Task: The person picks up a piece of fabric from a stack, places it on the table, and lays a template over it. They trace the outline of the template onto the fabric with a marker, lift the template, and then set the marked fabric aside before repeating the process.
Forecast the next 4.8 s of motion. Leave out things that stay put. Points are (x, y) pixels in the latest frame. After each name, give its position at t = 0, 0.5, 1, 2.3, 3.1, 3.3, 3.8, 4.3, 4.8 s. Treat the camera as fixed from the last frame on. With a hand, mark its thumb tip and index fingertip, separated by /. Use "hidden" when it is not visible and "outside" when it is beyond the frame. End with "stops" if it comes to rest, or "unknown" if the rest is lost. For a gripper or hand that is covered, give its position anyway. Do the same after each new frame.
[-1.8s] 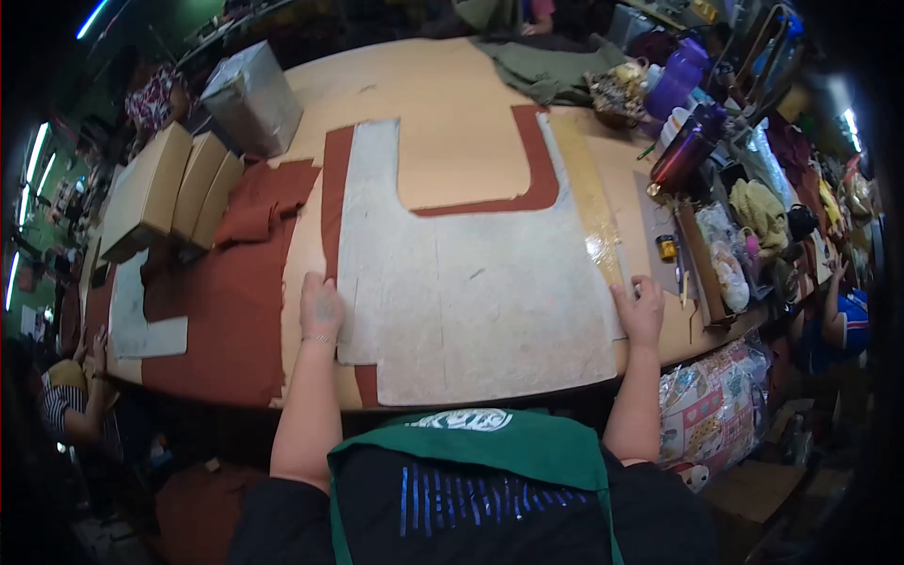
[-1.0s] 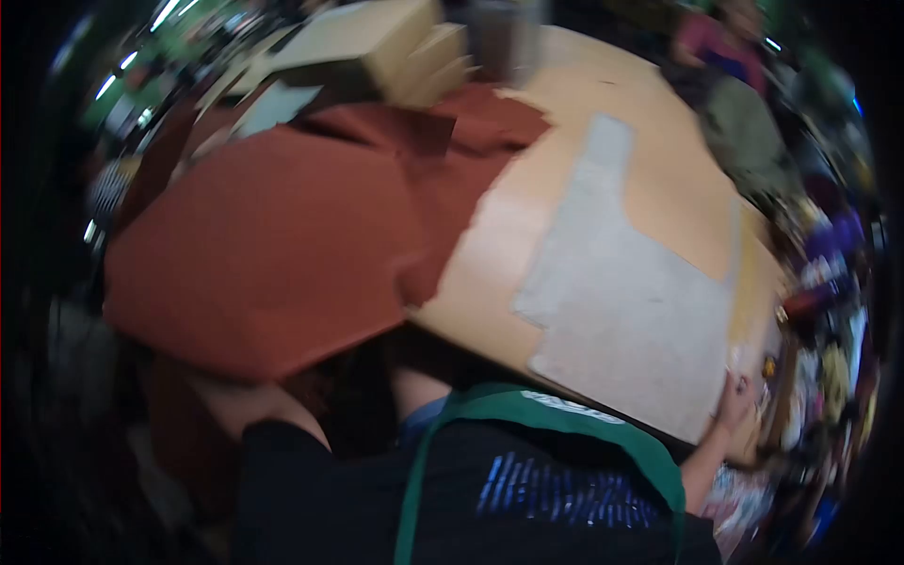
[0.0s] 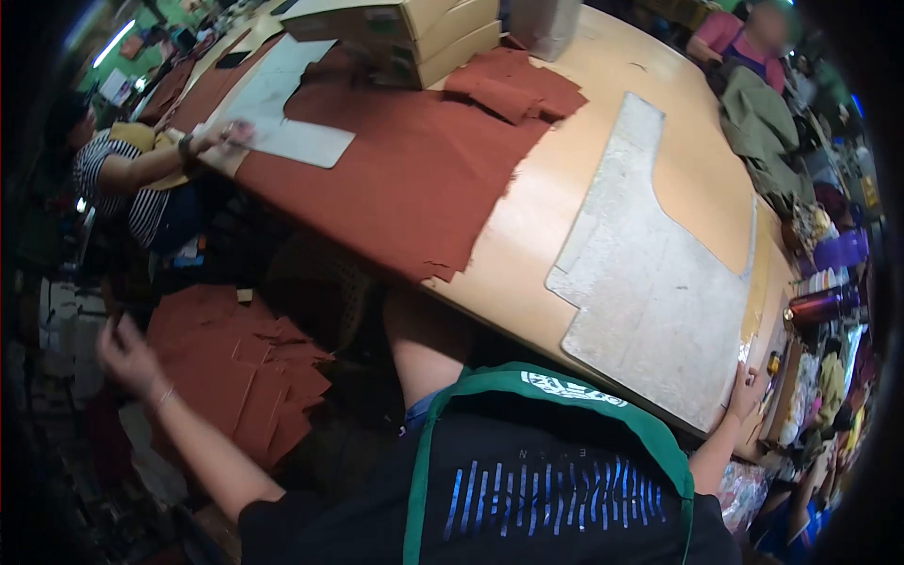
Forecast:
rust-red fabric piece: (410, 177) (407, 155) (399, 138) (444, 121) (679, 291) (674, 279) (695, 299) (742, 196) (654, 293)
white marker: hidden (748, 381) (749, 382) (756, 383) (752, 356) (751, 350) (784, 341) (825, 328) (739, 374)
left hand: (132, 325)/(122, 333) (491, 195)/(480, 193) (472, 162)/(451, 165) (571, 55)/(563, 48) (597, 259)/(576, 222) (581, 226)/(566, 215) (597, 143)/(607, 148) (589, 35)/(598, 30) (554, 235)/(543, 227)
right hand: (742, 365)/(750, 371) (741, 367)/(749, 373) (742, 368)/(750, 372) (748, 368)/(758, 371) (762, 361)/(757, 363) (745, 341)/(753, 342) (799, 333)/(796, 324) (821, 311)/(832, 295) (731, 367)/(749, 354)

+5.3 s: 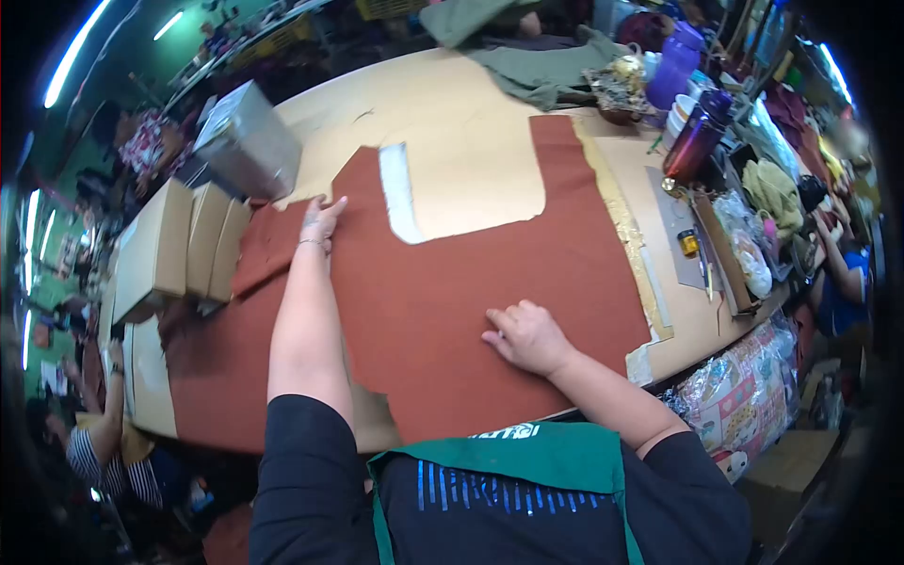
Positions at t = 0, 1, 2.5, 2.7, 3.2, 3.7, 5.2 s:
grey U-shaped template with yellow taped edge: (398, 198) (398, 198) (398, 198) (398, 198) (396, 197) (500, 202) (696, 170)
rust-red fabric piece: (473, 311) (476, 312) (490, 316) (493, 313) (493, 313) (498, 310) (509, 322)
white marker: (602, 313) (504, 328) (595, 195) (599, 186) (658, 246) (720, 243) (742, 266)
left hand: (345, 197)/(329, 196) (412, 379)/(389, 330) (458, 329)/(435, 285) (454, 330)/(433, 285) (404, 341)/(370, 306) (418, 360)/(373, 307) (529, 201)/(523, 204)
right hand: (491, 338)/(495, 318) (497, 337)/(505, 322) (588, 195)/(594, 181) (593, 191)/(599, 182) (641, 245)/(640, 246) (699, 232)/(695, 220) (738, 230)/(745, 224)

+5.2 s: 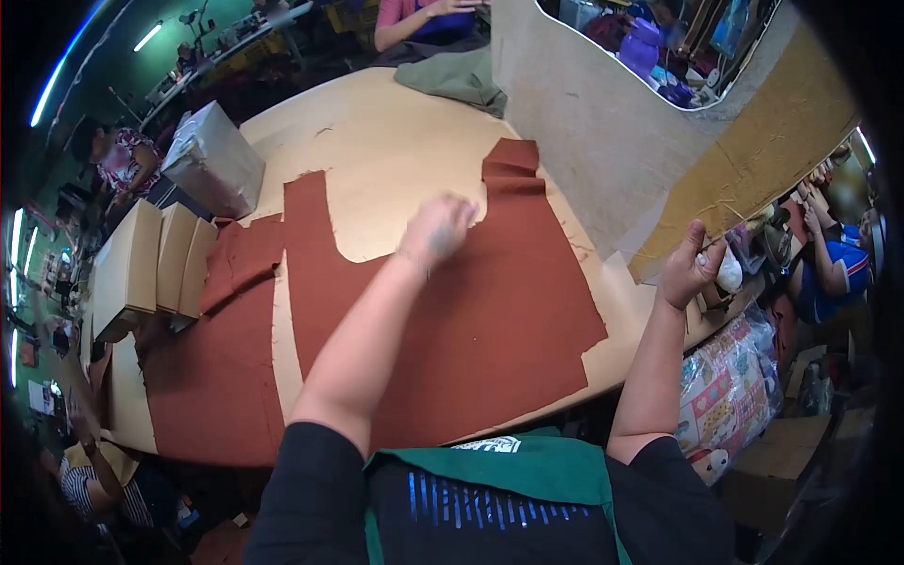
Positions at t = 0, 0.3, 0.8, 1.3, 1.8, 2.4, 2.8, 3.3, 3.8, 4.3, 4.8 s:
grey U-shaped template with yellow taped edge: (636, 162) (643, 130) (635, 110) (690, 134) (642, 254) (665, 293) (642, 317) (451, 349) (429, 328) (427, 319) (417, 326)
rust-red fabric piece: (459, 332) (487, 302) (474, 305) (456, 434) stops
white marker: (702, 261) (701, 252) (720, 251) (775, 309) (806, 372) (828, 436) (812, 432) (713, 341) (575, 252) (566, 247) (611, 297)
left hand: (474, 210)/(470, 213) (497, 161)/(496, 151) (533, 209)/(507, 168) (521, 218)/(498, 172) (486, 359)/(469, 304) (494, 325)/(478, 280) (424, 335)/(406, 300) (287, 350)/(290, 322) (314, 338)/(296, 317) (319, 337)/(288, 313) (316, 377)/(291, 363)
right hand: (696, 224)/(704, 217) (694, 217)/(701, 211) (715, 217)/(720, 210) (772, 273)/(774, 267) (812, 338)/(818, 322) (834, 409)/(840, 390) (814, 417)/(820, 395) (654, 285)/(650, 271) (559, 253)/(576, 247) (551, 245)/(573, 240) (589, 292)/(601, 284)

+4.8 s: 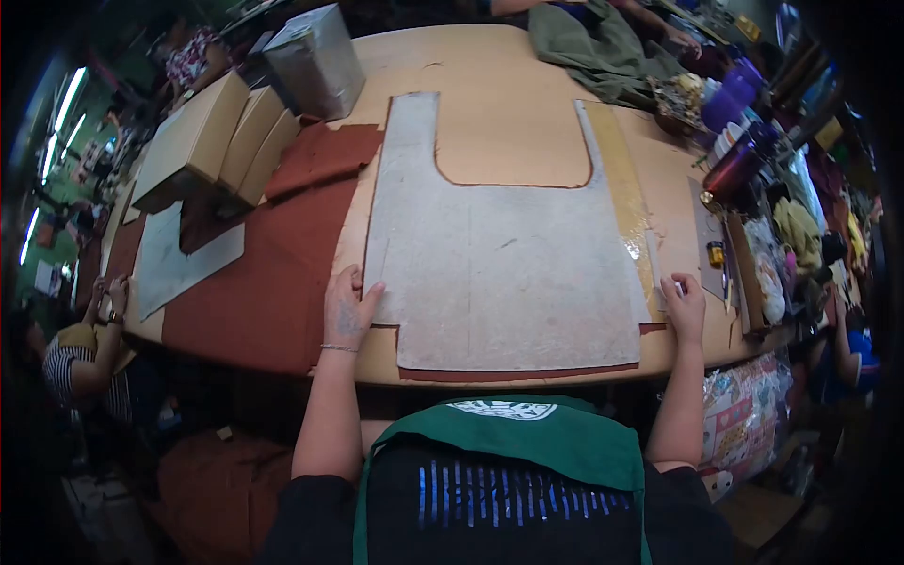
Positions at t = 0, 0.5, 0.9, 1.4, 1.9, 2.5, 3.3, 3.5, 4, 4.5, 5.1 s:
white marker: (678, 288) (665, 281) (664, 279) (664, 280) (664, 282) (674, 285) (679, 313) stops
left hand: (381, 287)/(356, 267) (383, 298)/(359, 279) (383, 299)/(364, 277) (385, 305)/(363, 281) (380, 308)/(360, 281) (375, 326)/(362, 293) (375, 318)/(368, 295) (377, 294)/(367, 278) (383, 289)/(372, 272) (384, 294)/(376, 264) (384, 294)/(370, 264)
right hand: (662, 278)/(671, 275) (647, 275)/(662, 272) (645, 274)/(662, 273) (647, 274)/(664, 274) (647, 272)/(663, 273) (654, 291)/(660, 280) (665, 311)/(673, 301) (669, 306)/(672, 303) stops

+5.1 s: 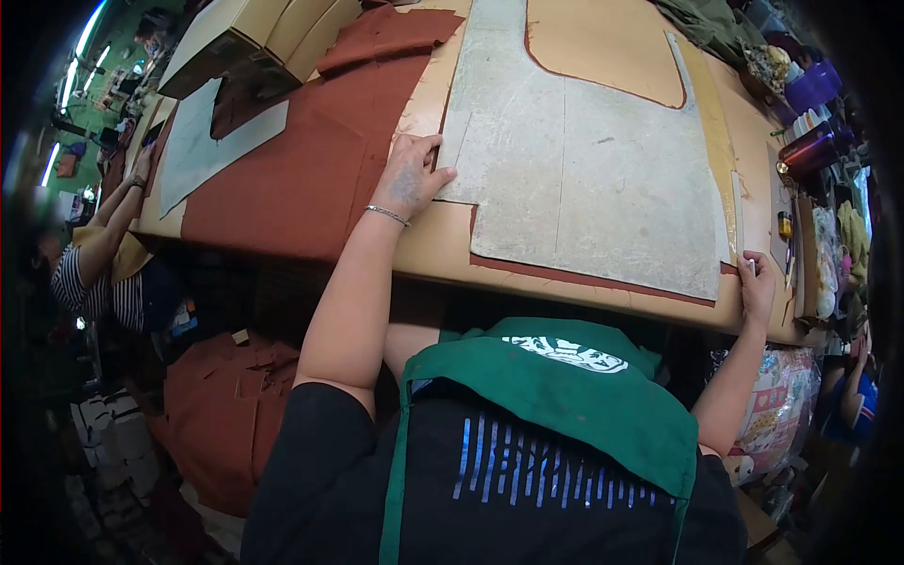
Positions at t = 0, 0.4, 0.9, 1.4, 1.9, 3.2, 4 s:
white marker: (751, 266) (750, 267) (751, 267) (750, 242) (458, 194) (470, 213) (489, 256)
left hand: (453, 175)/(439, 141) (451, 174)/(439, 141) (448, 173)/(438, 142) (467, 185)/(453, 130) (446, 186)/(443, 135) (445, 186)/(441, 136) (481, 234)/(467, 168)
right hand: (741, 257)/(743, 256) (740, 258)/(742, 257) (740, 257)/(741, 256) (740, 235)/(734, 228) (456, 193)/(458, 191) (467, 209)/(476, 204) (487, 263)/(498, 258)

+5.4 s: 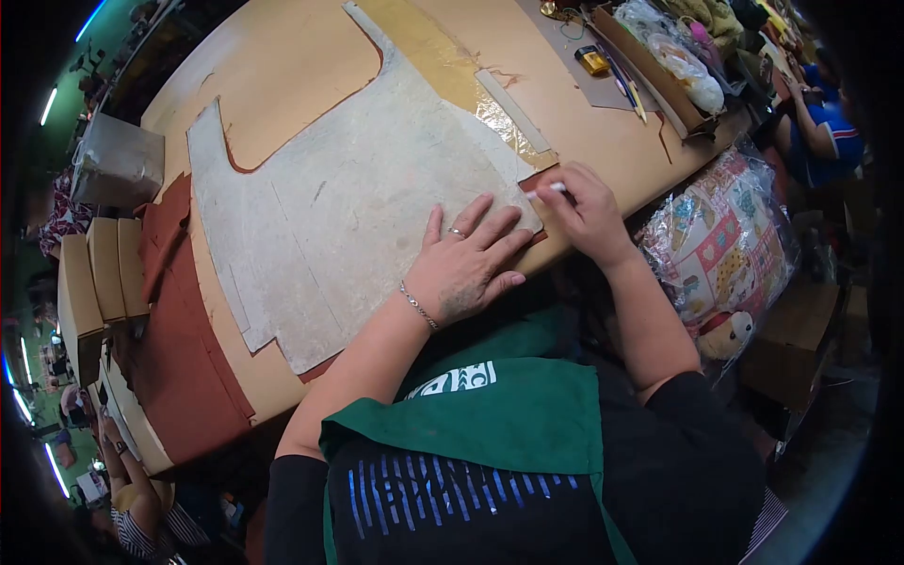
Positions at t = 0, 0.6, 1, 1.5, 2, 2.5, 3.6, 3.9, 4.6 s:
rust-red fabric piece: (534, 184) (534, 184) (534, 184) (534, 184) (534, 184) (291, 129) (285, 135) (292, 136) (271, 128)
white marker: (547, 189) (553, 161) (596, 143) (271, 175) (249, 206) (246, 198) stops
left hand: (520, 280)/(526, 235) (519, 279)/(530, 234) (354, 221)/(351, 194) (270, 239)/(253, 219) (187, 127)/(187, 126) (208, 100)/(205, 108) (197, 114)/(201, 113) (198, 116)/(202, 110) (196, 130)/(191, 123)
right hand: (545, 193)/(548, 188) (556, 157)/(559, 156) (599, 132)/(599, 146) (260, 160)/(276, 175) (237, 210)/(259, 201) stops

